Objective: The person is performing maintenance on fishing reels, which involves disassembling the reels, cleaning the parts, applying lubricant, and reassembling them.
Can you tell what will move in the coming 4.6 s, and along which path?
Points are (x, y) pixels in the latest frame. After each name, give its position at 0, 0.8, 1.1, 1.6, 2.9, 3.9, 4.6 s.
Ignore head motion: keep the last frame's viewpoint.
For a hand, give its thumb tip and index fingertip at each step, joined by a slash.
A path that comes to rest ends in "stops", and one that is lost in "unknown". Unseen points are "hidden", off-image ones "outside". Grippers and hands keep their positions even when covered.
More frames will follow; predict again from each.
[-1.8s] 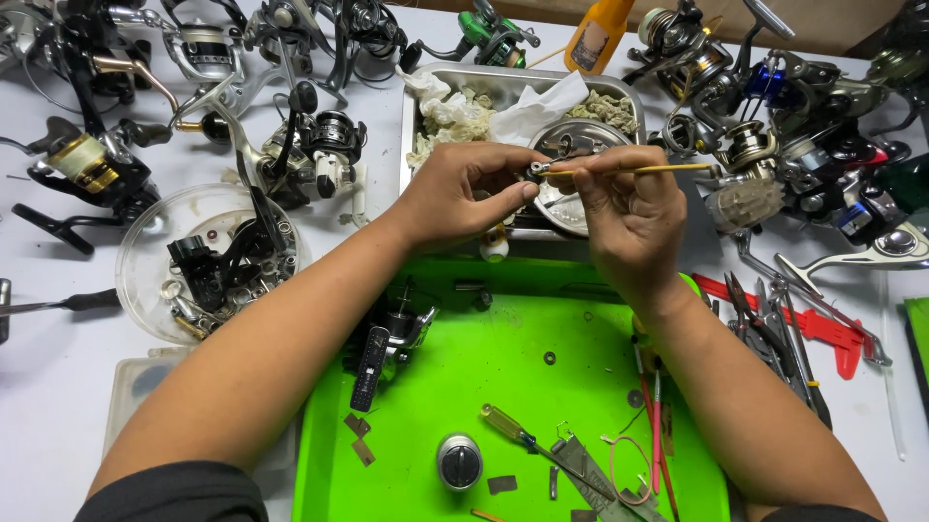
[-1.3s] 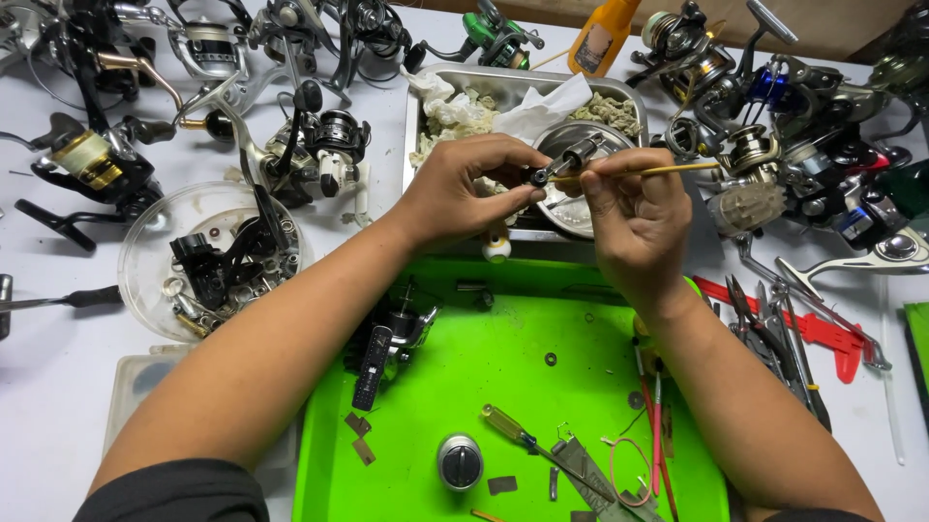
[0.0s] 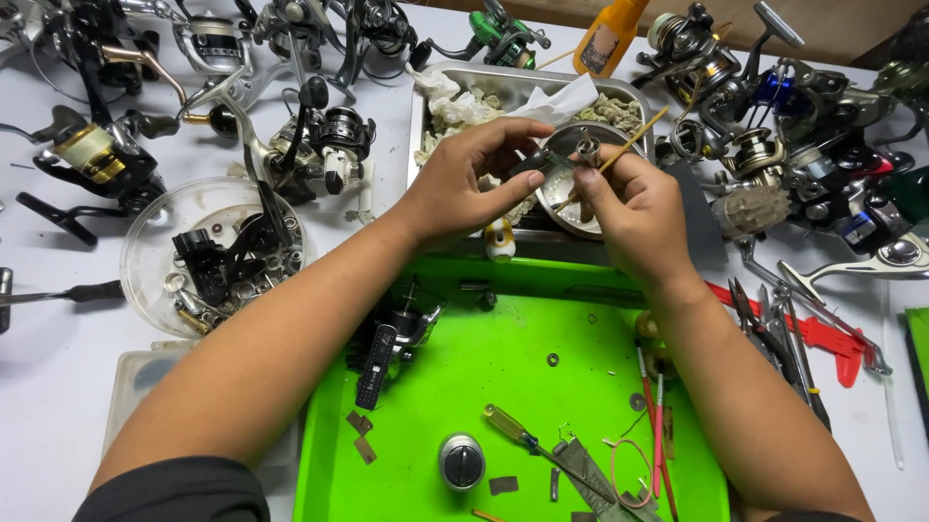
metal reel crank handle with dark knob: (563, 157) (570, 155) (572, 154) (571, 162) (539, 141) (534, 134) (535, 134)
thin orange stick: (618, 154) (622, 155) (622, 156) (634, 160) (582, 271) (559, 348) (559, 348)
small blue paintbrush: (572, 201) (572, 201) (572, 201) (572, 201) (572, 201) (599, 181) (628, 170)
left hand: (538, 176)/(550, 129) (545, 184)/(543, 128) (528, 146)/(546, 125) (532, 160)/(556, 144) (535, 184)/(533, 151) (530, 176)/(525, 144) (529, 179)/(524, 145)
right hand: (582, 171)/(575, 161) (589, 165)/(581, 161) (589, 164)/(578, 160) (595, 161)/(587, 157) (583, 311)/(569, 271) (623, 187)/(619, 167) (643, 176)/(647, 172)

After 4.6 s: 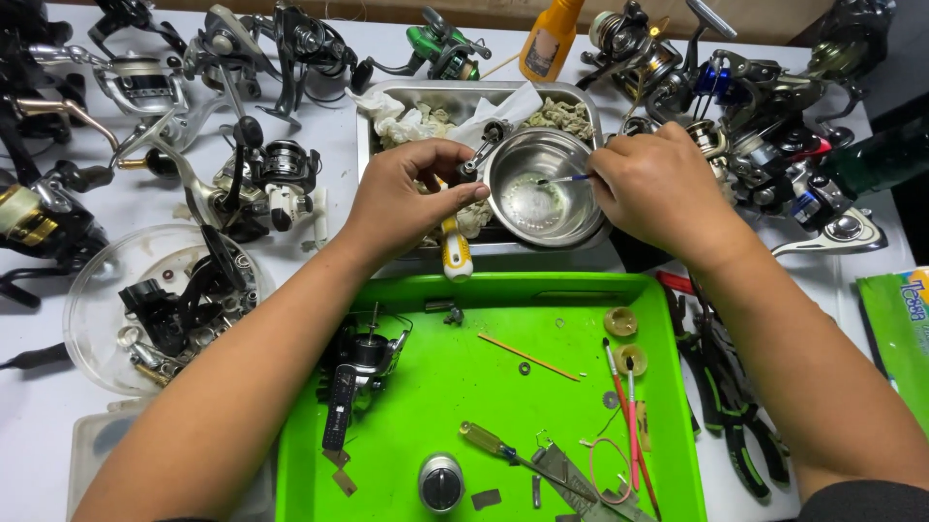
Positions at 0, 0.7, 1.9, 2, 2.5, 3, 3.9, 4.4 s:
small blue paintbrush: (578, 178) (576, 178) (526, 170) (525, 170) (532, 170) (579, 175) (586, 179) (554, 168)
right hand: (596, 179)/(600, 174) (592, 175)/(593, 171) (550, 172)/(543, 164) (552, 174)/(545, 165) (565, 172)/(557, 164) (604, 175)/(592, 168) (607, 180)/(597, 174) (596, 166)/(582, 156)

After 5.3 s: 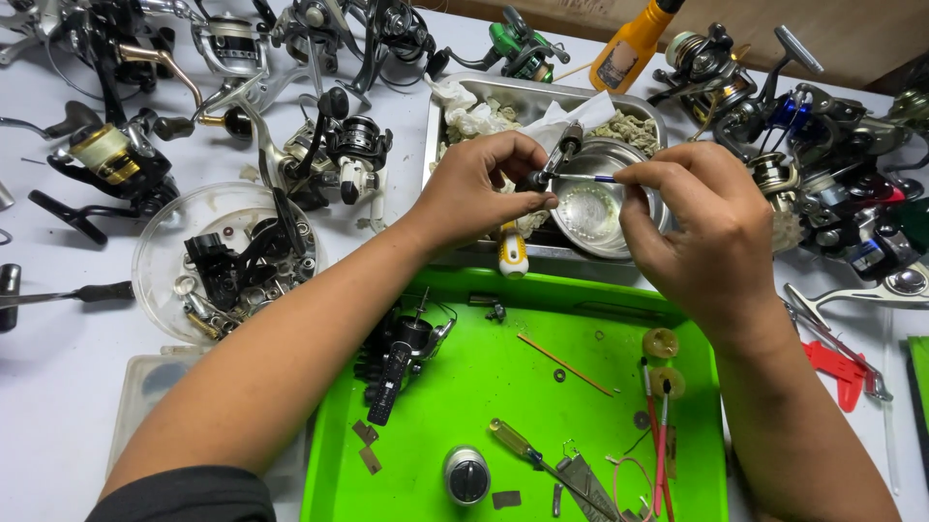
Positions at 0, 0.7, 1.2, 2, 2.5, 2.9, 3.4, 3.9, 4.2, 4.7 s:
metal reel crank handle with dark knob: (556, 158) (557, 158) (552, 163) (567, 177) (584, 168) (587, 169) (594, 170) stops
small blue paintbrush: (601, 178) (608, 176) (648, 185) hidden hidden hidden hidden hidden hidden hidden
left hand: (558, 205)/(545, 172) (557, 206)/(545, 171) (557, 207)/(544, 173) (557, 216)/(559, 177) (557, 201)/(562, 168) (562, 219)/(565, 183) (557, 196)/(581, 176) stops
right hand: (634, 180)/(621, 174) (641, 179)/(631, 172) (670, 193)/(660, 184) (582, 182)/(584, 157) (595, 163)/(602, 147) (599, 159)/(603, 142) (608, 162)/(609, 144) stops

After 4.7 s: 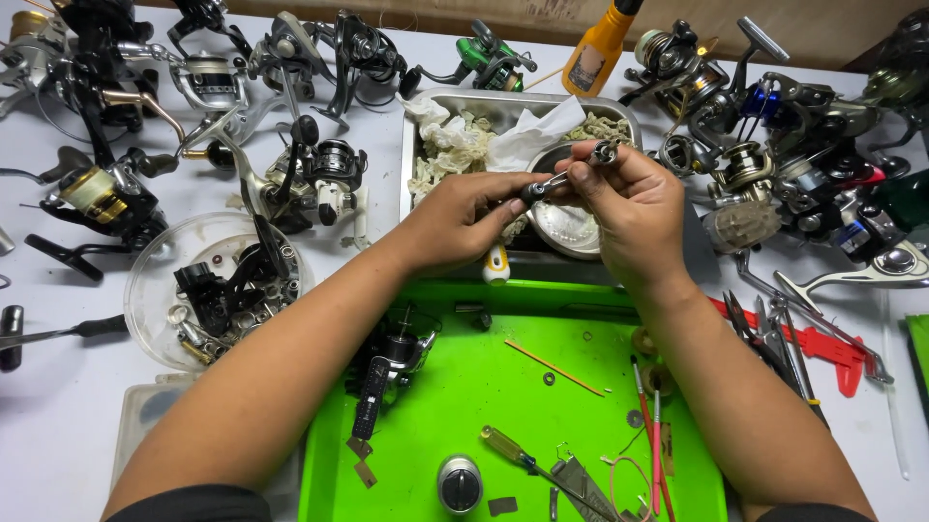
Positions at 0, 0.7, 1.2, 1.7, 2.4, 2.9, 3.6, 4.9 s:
metal reel crank handle with dark knob: (562, 175) (564, 176) (565, 173) (543, 140) (540, 133) (537, 133) (537, 136) (545, 134)
small blue paintbrush: hidden hidden hidden (586, 207) (587, 203) (618, 179) (577, 186) (568, 226)
left hand: (522, 199)/(548, 179) (530, 214)/(537, 182) (527, 208)/(537, 178) (523, 198)/(529, 170) (524, 206)/(529, 167) (522, 199)/(524, 165) (524, 201)/(527, 168) (526, 208)/(532, 165)
right hand: (576, 166)/(578, 152) (579, 163)/(585, 151) (574, 158)/(585, 129) (597, 148)/(598, 114) (611, 210)/(609, 198) (633, 181)/(637, 167) (596, 185)/(602, 178) (597, 173)/(606, 139)

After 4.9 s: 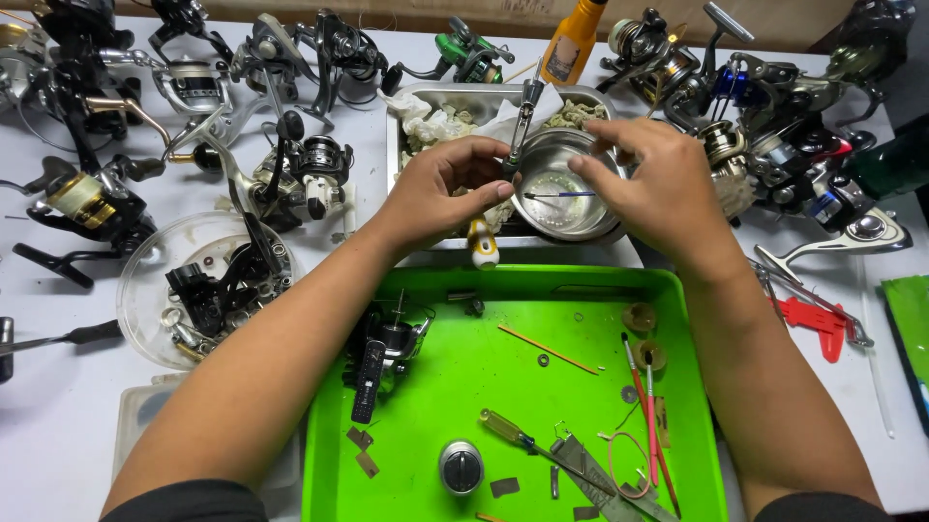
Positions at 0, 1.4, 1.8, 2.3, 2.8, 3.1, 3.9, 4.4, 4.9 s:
metal reel crank handle with dark knob: (524, 120) (537, 133) (536, 137) stops
left hand: (510, 193)/(513, 151) (497, 164)/(508, 151) (499, 170)/(505, 154) (502, 179)/(492, 143) (508, 178)/(482, 147) (495, 162)/(504, 142) (505, 174)/(495, 132) (498, 167)/(498, 140) (503, 174)/(508, 151)
right hand: (577, 156)/(583, 123) (542, 124)/(536, 122) (545, 124)/(538, 124) (541, 130)/(537, 127) (544, 132)/(540, 133) stops

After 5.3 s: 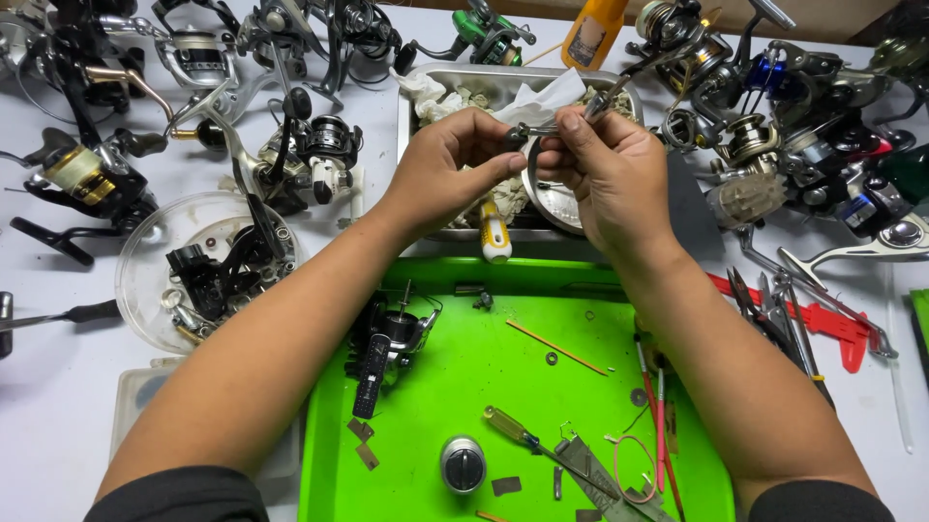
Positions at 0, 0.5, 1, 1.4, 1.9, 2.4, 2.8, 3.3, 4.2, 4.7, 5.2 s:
metal reel crank handle with dark knob: (553, 130) (540, 132) (530, 134) (533, 131) (545, 115) (532, 123) (534, 143) (535, 149) (533, 106) (539, 138) (535, 136)
left hand: (520, 163)/(516, 138) (514, 145)/(515, 130) (502, 134)/(495, 116) (503, 129)/(496, 113) (522, 159)/(527, 140) (514, 155)/(519, 138) (507, 136)/(506, 119) (505, 141)/(508, 123) (498, 133)/(498, 115) (506, 139)/(510, 125) (503, 135)/(505, 120)
right hand: (567, 117)/(561, 119) (553, 129)/(551, 128) (529, 149)/(533, 139) (537, 145)/(540, 137) (541, 101)/(554, 87) (536, 127)/(542, 108) (559, 177)/(555, 161) (561, 185)/(560, 167) (551, 114)/(558, 91) (572, 158)/(572, 144) (571, 165)/(576, 145)

